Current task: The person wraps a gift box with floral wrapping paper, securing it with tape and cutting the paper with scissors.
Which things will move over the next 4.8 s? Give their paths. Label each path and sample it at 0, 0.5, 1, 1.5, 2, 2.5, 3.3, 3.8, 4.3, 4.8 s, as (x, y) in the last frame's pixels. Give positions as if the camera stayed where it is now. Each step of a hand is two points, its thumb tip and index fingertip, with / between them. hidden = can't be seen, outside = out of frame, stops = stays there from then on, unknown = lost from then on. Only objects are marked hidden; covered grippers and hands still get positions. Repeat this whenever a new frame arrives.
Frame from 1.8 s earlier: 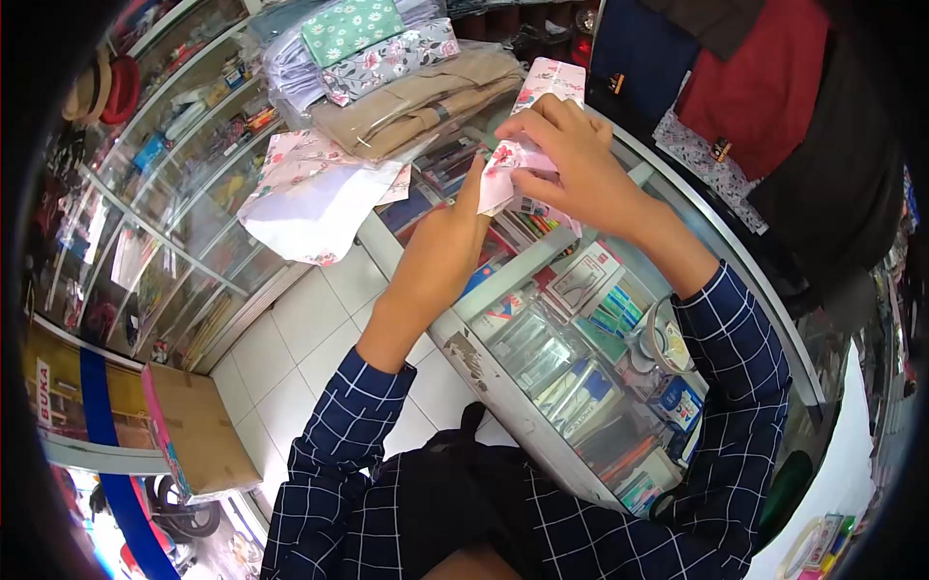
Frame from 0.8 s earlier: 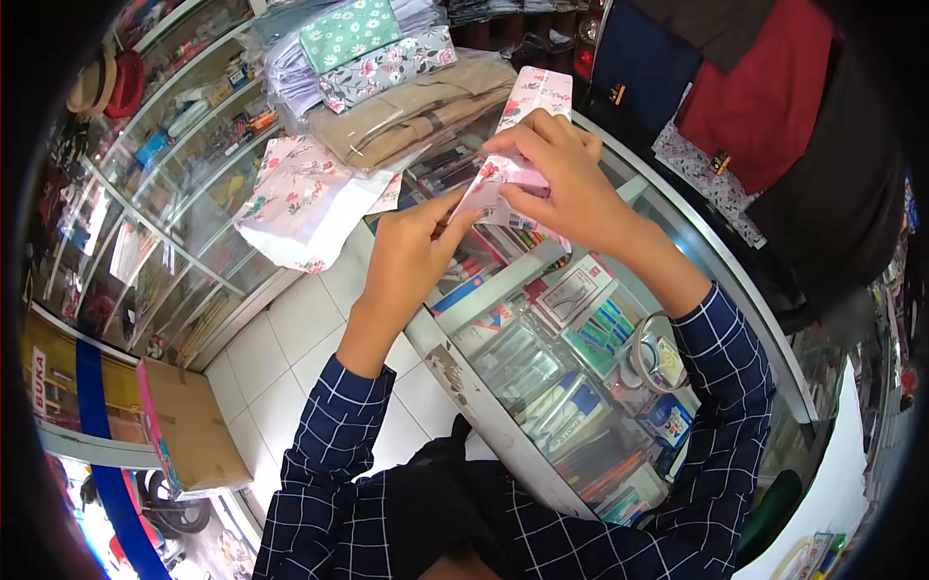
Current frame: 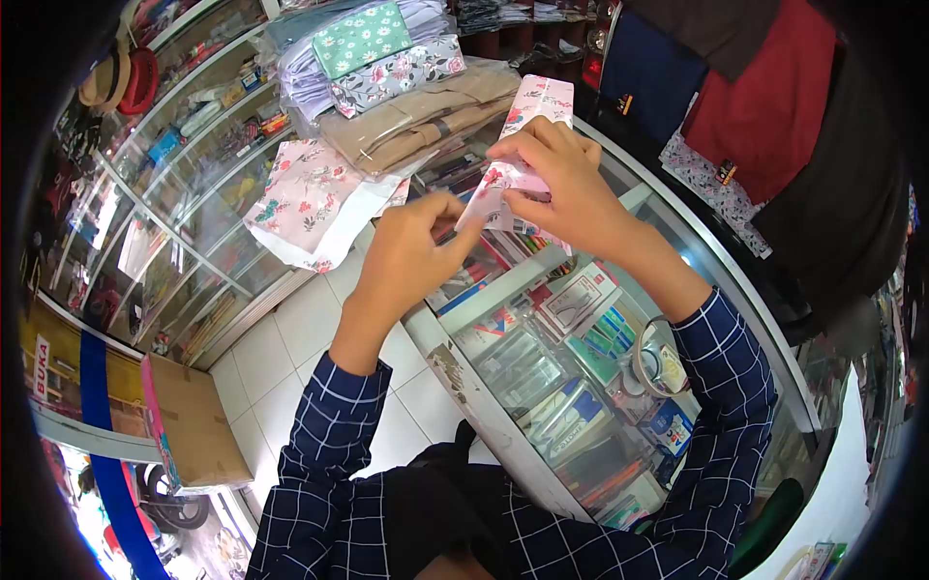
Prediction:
left hand: (482, 215)/(468, 212) (493, 192)/(488, 177) (493, 193)/(494, 179) (492, 208)/(490, 188) (492, 212)/(493, 198) (540, 270)/(514, 202) (531, 212)/(539, 116) (514, 235)/(504, 148) (480, 183)/(494, 157) (480, 180)/(500, 159)
right hand: (512, 194)/(497, 155) (506, 190)/(497, 140) (502, 195)/(493, 145) (496, 194)/(499, 155) (506, 183)/(493, 162) (506, 184)/(498, 155) (530, 200)/(521, 147) (541, 197)/(504, 146) (520, 203)/(543, 158) (544, 201)/(538, 158)

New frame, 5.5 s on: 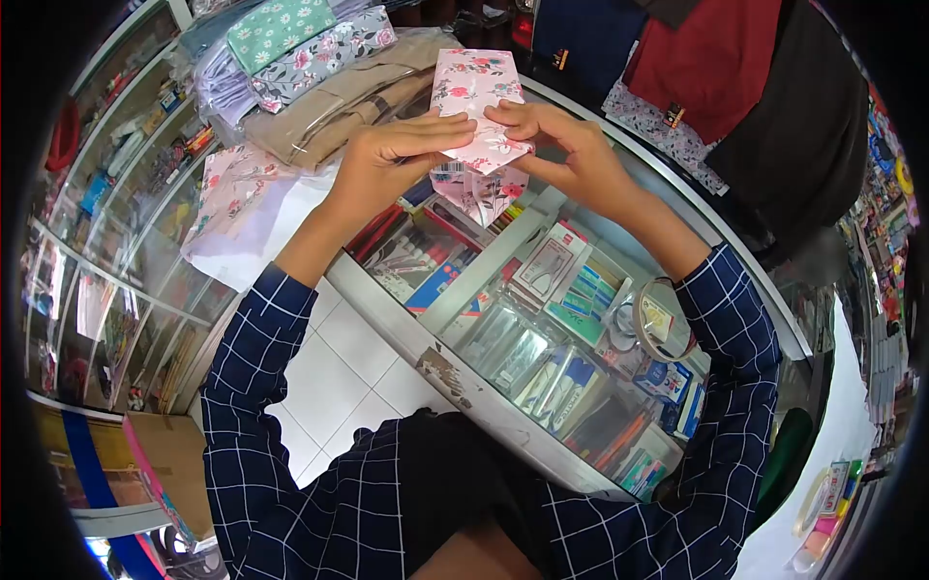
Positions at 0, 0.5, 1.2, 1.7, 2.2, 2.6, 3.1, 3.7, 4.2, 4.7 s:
left hand: (441, 158)/(473, 137) (452, 178)/(476, 159) (472, 167)/(491, 136) (455, 154)/(479, 128) (461, 156)/(477, 132) (478, 162)/(471, 135) (483, 171)/(474, 132) (472, 175)/(500, 123) (469, 155)/(440, 73) (474, 175)/(433, 123)
right hand: (515, 160)/(510, 135) (512, 166)/(513, 157) (519, 158)/(511, 144) (517, 159)/(512, 146) (516, 159)/(512, 146) (501, 165)/(515, 137) (505, 167)/(509, 132) (506, 181)/(518, 131) (540, 159)/(499, 88) (501, 171)/(472, 134)

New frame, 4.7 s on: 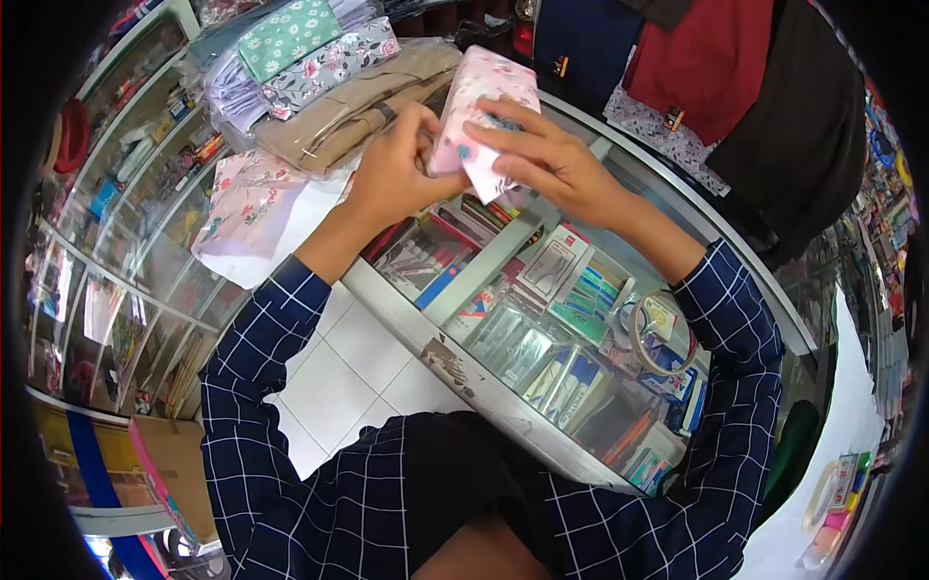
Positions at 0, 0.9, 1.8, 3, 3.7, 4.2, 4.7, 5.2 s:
gift box in pink floral paper: (486, 116) (489, 134) (493, 137) (490, 135) stops
left hand: (475, 176)/(435, 127) (474, 183)/(471, 151) (489, 188)/(480, 137) (467, 227)/(466, 194) (482, 222)/(475, 204) (481, 200)/(469, 187) (481, 199)/(484, 134) (477, 197)/(484, 131)
right hand: (500, 170)/(472, 136) (498, 189)/(492, 119) (528, 180)/(494, 129) (500, 182)/(493, 144) (499, 182)/(496, 143) (502, 192)/(486, 143) (497, 183)/(491, 146) (501, 187)/(493, 152)

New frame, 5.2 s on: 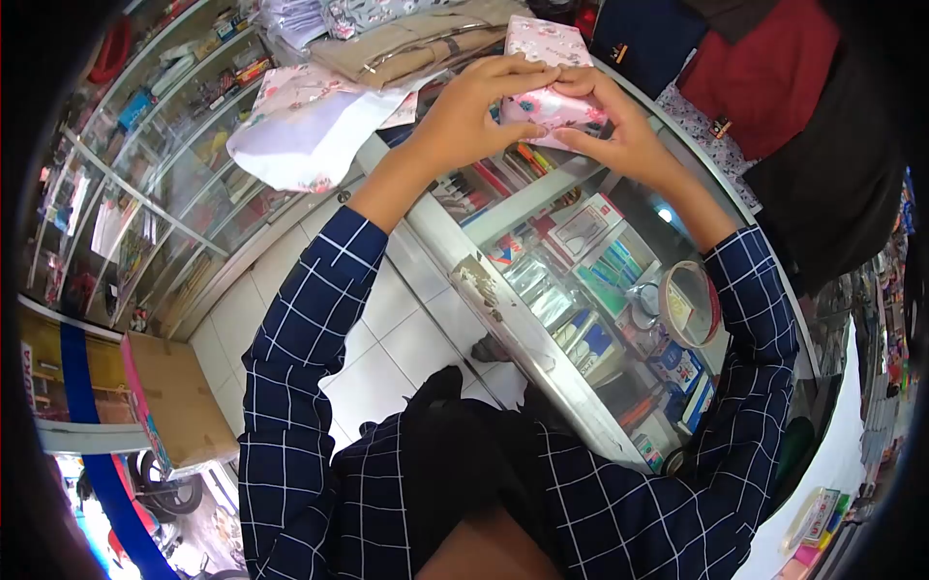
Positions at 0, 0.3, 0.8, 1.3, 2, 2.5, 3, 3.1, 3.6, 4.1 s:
left hand: (535, 134)/(554, 74) (518, 136)/(553, 70) (495, 129)/(544, 75) (501, 139)/(508, 76) (487, 135)/(504, 73) (484, 137)/(490, 128) (484, 131)/(484, 124) (481, 119)/(483, 112) (389, 81)/(378, 87) (328, 258)/(331, 216)
right hand: (560, 128)/(559, 95) (562, 125)/(558, 91) (564, 127)/(556, 92) (564, 127)/(563, 95) (566, 128)/(562, 96) (567, 128)/(564, 96) (566, 129)/(563, 96) (566, 130)/(563, 96) (573, 137)/(571, 100) (584, 145)/(581, 108)

